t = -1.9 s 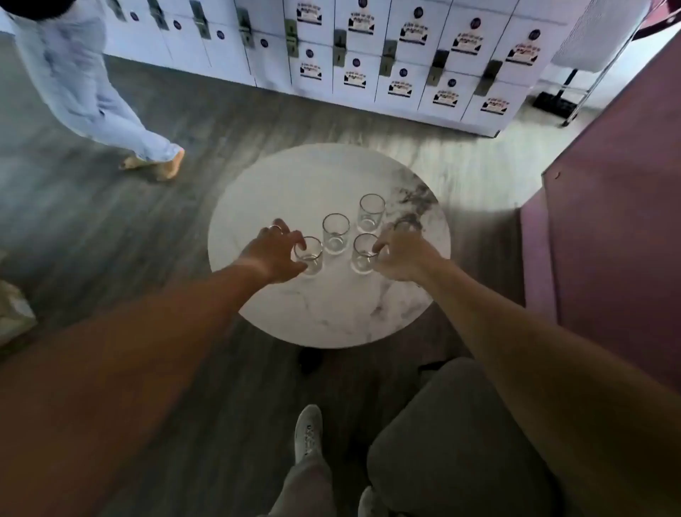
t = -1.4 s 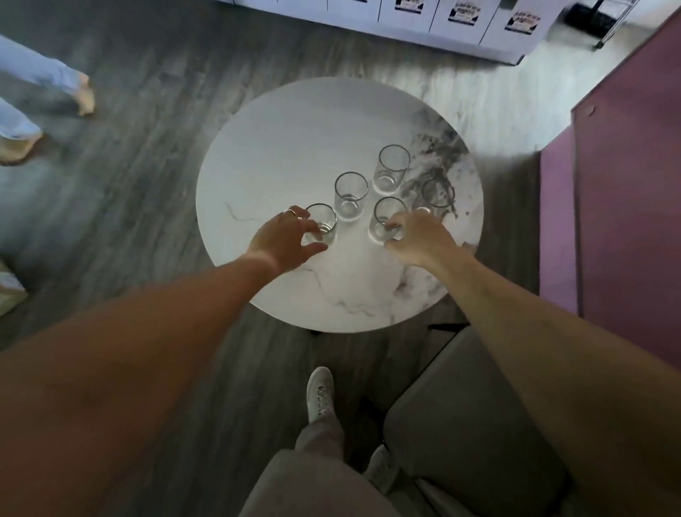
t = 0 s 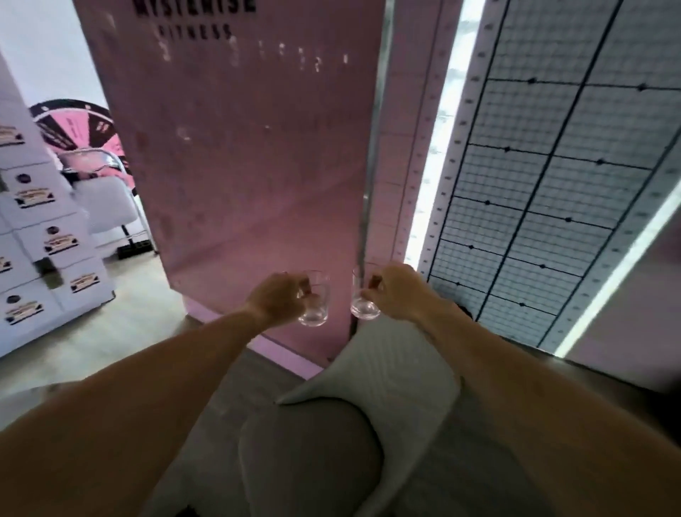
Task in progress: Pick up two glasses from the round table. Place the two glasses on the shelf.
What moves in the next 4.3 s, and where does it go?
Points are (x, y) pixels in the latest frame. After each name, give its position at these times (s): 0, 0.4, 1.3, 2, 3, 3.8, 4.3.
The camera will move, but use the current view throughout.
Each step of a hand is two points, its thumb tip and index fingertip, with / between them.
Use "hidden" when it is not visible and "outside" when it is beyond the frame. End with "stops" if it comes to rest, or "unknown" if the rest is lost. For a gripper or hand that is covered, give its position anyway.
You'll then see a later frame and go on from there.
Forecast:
clear drinking glass: (313, 300) (514, 323) outside outside outside outside outside
clear drinking glass: (366, 292) (594, 343) outside outside outside outside outside
left hand: (323, 298)/(320, 293) (534, 324)/(517, 320) outside outside outside outside outside
right hand: (370, 293)/(380, 296) (590, 343)/(611, 352) outside outside outside outside outside

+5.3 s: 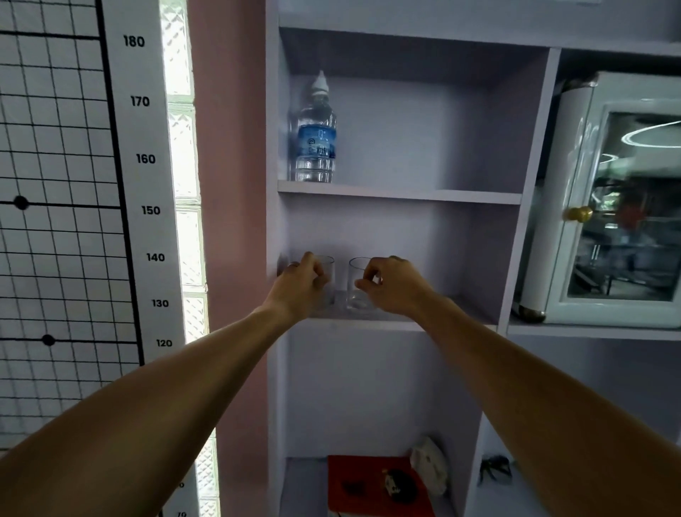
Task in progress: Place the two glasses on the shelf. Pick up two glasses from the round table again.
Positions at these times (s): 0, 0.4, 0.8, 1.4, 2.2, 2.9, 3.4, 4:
clear drinking glass: (321, 281) (320, 277) (322, 276) (312, 270) (317, 271) (317, 284) hidden hidden
clear drinking glass: (361, 284) (357, 280) (354, 276) (348, 272) (344, 272) (348, 285) hidden hidden
left hand: (321, 280)/(317, 277) (320, 262)/(316, 261) (326, 290)/(322, 294) (324, 291)/(320, 290) (329, 292)/(322, 290) outside unknown
right hand: (357, 280)/(365, 282) (350, 275)/(357, 265) (353, 280)/(361, 250) (346, 275)/(355, 249) (346, 281)/(348, 269) (46, 439)/(47, 423) unknown

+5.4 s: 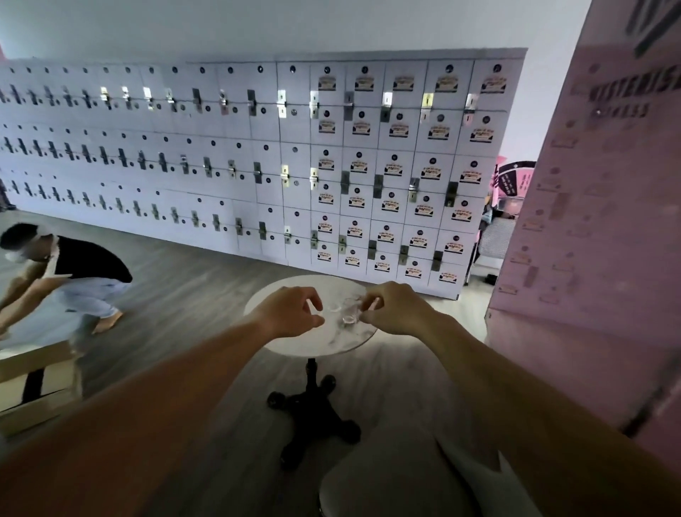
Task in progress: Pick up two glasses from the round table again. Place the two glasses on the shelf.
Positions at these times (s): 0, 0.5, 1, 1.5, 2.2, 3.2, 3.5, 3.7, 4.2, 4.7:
clear drinking glass: hidden hidden (315, 309) (315, 309) (315, 307) (443, 278) (468, 347) (466, 427) hidden hidden
clear drinking glass: (350, 312) (350, 312) (350, 312) (350, 312) (351, 312) (468, 294) (497, 387) (489, 498) hidden hidden
left hand: (324, 318)/(321, 310) (337, 274)/(335, 268) (330, 272)/(329, 270) (319, 289)/(317, 285) (316, 303)/(313, 303) (434, 270)/(436, 269) (457, 348)/(457, 344) (459, 428)/(455, 419) unknown
right hand: (359, 317)/(360, 311) (362, 273)/(363, 272) (356, 269)/(355, 269) (349, 287)/(349, 288) (346, 304)/(350, 307) (456, 277)/(462, 288) (480, 366)/(489, 379) (472, 469)/(475, 491) unknown

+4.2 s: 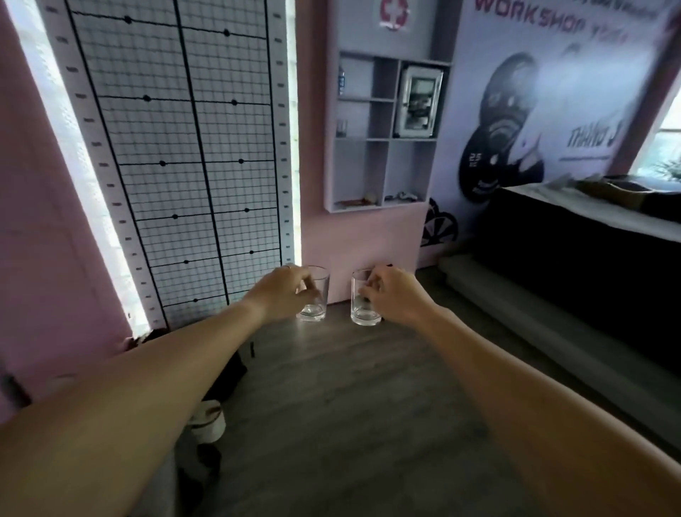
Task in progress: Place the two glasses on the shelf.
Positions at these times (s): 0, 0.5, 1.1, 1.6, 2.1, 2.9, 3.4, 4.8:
clear drinking glass: (313, 294) (351, 231) (373, 196) (388, 167) (380, 150) (369, 126) (355, 127) (348, 124)
clear drinking glass: (366, 297) (382, 235) (399, 198) (411, 167) (399, 151) (382, 128) (369, 125) (355, 125)
left hand: (321, 293)/(312, 295) (356, 228)/(351, 229) (378, 192)/(375, 193) (390, 167)/(386, 168) (382, 148)/(378, 149) (369, 126)/(367, 127) (353, 126)/(353, 127) (346, 125)/(344, 122)
right hand: (360, 288)/(370, 290) (380, 227)/(385, 231) (398, 191)/(401, 194) (408, 165)/(411, 167) (397, 146)/(398, 148) (379, 125)/(379, 127) (366, 124)/(366, 125) (352, 127)/(352, 120)

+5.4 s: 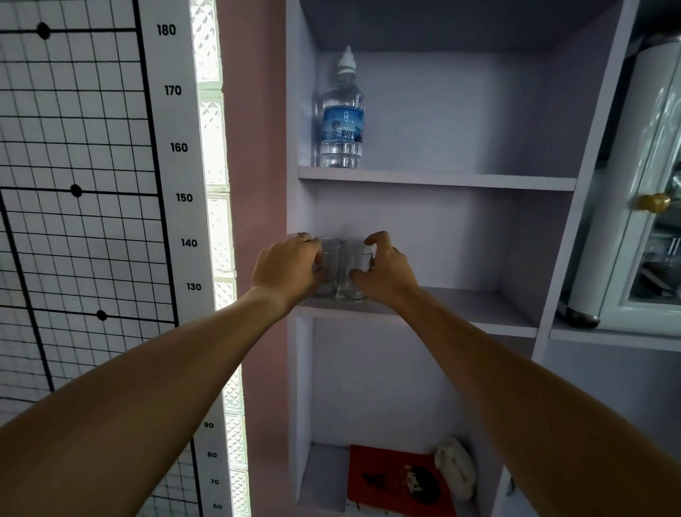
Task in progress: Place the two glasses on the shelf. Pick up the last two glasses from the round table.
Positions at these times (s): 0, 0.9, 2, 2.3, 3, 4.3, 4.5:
left hand: (322, 263)/(315, 262) (233, 343)/(223, 336) unknown
right hand: (352, 275)/(366, 243) (279, 356)/(280, 338) unknown

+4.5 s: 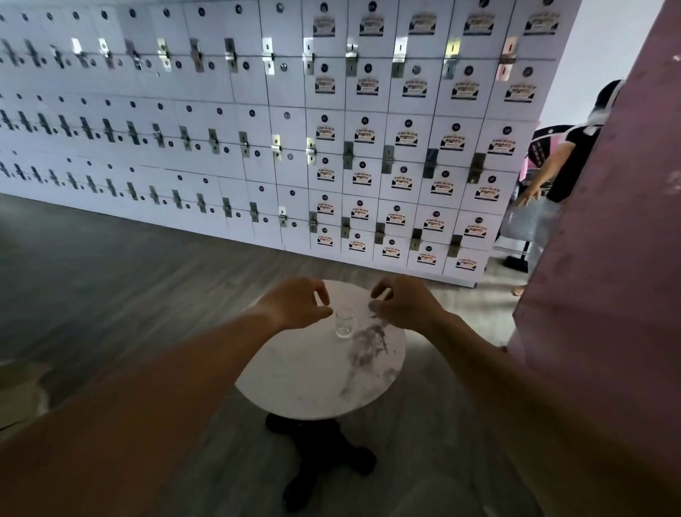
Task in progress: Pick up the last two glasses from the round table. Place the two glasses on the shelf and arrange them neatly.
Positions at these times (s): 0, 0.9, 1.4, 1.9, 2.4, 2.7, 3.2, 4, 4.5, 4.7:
clear drinking glass: (344, 322) (344, 322) (344, 320) (358, 301) (444, 283) (560, 345) hidden hidden hidden hidden
left hand: (332, 309)/(326, 305) (327, 311)/(328, 304) (335, 328)/(336, 318) (352, 311)/(353, 298) (440, 296)/(452, 281) (542, 357)/(571, 340) unknown
right hand: (368, 303)/(370, 298) (346, 304)/(344, 304) (346, 321)/(346, 318) (355, 300)/(357, 299) (443, 276)/(447, 275) (565, 333)/(564, 334) unknown

